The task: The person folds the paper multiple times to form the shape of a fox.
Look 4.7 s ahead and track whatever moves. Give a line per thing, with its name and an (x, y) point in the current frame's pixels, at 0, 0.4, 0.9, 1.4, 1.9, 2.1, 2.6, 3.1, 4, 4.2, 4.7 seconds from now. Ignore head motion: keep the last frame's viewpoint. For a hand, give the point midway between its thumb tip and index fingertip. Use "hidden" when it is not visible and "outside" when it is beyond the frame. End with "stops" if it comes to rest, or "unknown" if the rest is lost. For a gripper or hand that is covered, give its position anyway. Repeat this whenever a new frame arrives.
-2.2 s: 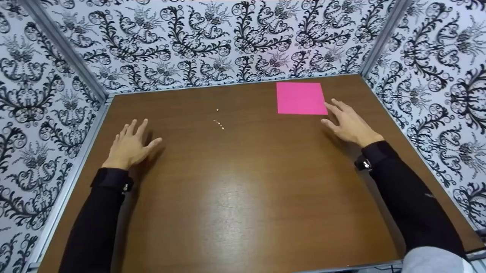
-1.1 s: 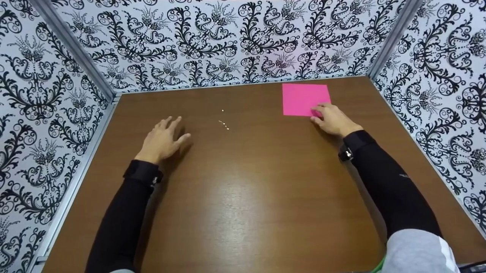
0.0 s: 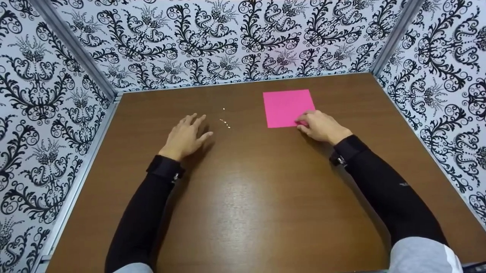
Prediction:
pink square paper: (290, 108) (278, 115) (265, 122) (256, 128) (254, 133) (254, 133) (252, 132) (251, 135) (252, 137) (251, 137) (249, 144)
left hand: (209, 126) (225, 131) (239, 132) (248, 135) (245, 138) (245, 139) (245, 141) (245, 146) (242, 147) (245, 144) (245, 143)
right hand: (298, 126) (291, 131) (280, 139) (273, 145) (270, 148) (270, 148) (268, 150) (263, 153) (264, 157) stops

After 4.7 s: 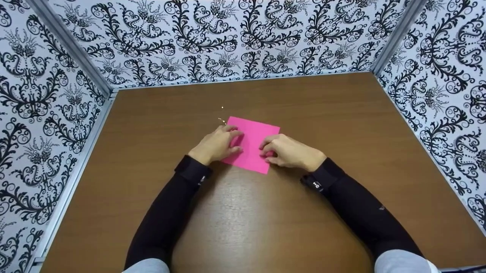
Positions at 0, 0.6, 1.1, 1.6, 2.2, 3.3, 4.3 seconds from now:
left hand: (244, 143) (244, 147) (244, 148) (241, 150) (230, 135) (228, 126) (229, 126)

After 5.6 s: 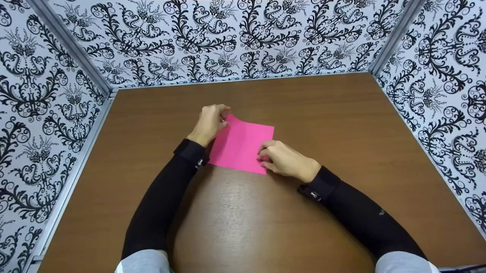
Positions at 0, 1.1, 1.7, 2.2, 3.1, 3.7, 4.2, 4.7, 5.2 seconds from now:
pink square paper: (244, 146) (244, 147) (247, 150) (251, 150) (256, 148) stops
left hand: (229, 117) (234, 124) (241, 133) (245, 142) (255, 161) (257, 164) (260, 169) (262, 171) (263, 172)

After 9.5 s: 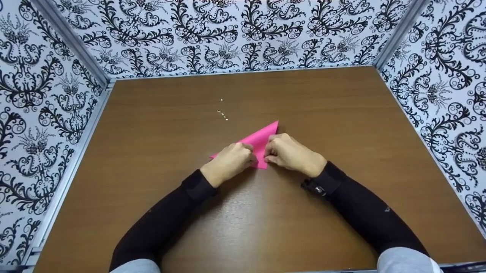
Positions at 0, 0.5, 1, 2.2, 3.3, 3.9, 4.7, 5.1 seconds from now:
right hand: (266, 162) (265, 141) (250, 138) (242, 141) (249, 135) (261, 129) (272, 123) (277, 121)

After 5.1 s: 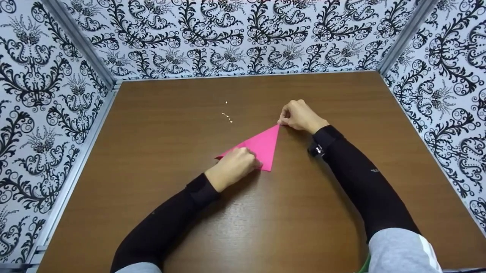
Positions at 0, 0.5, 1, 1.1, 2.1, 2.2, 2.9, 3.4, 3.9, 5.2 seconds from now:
left hand: (255, 169) (256, 169) (256, 169) (256, 169) (256, 169) (256, 170) (259, 166) (253, 146) (251, 147) (243, 152)
right hand: (281, 124) (281, 123) (280, 121) (278, 122) (268, 157) stops

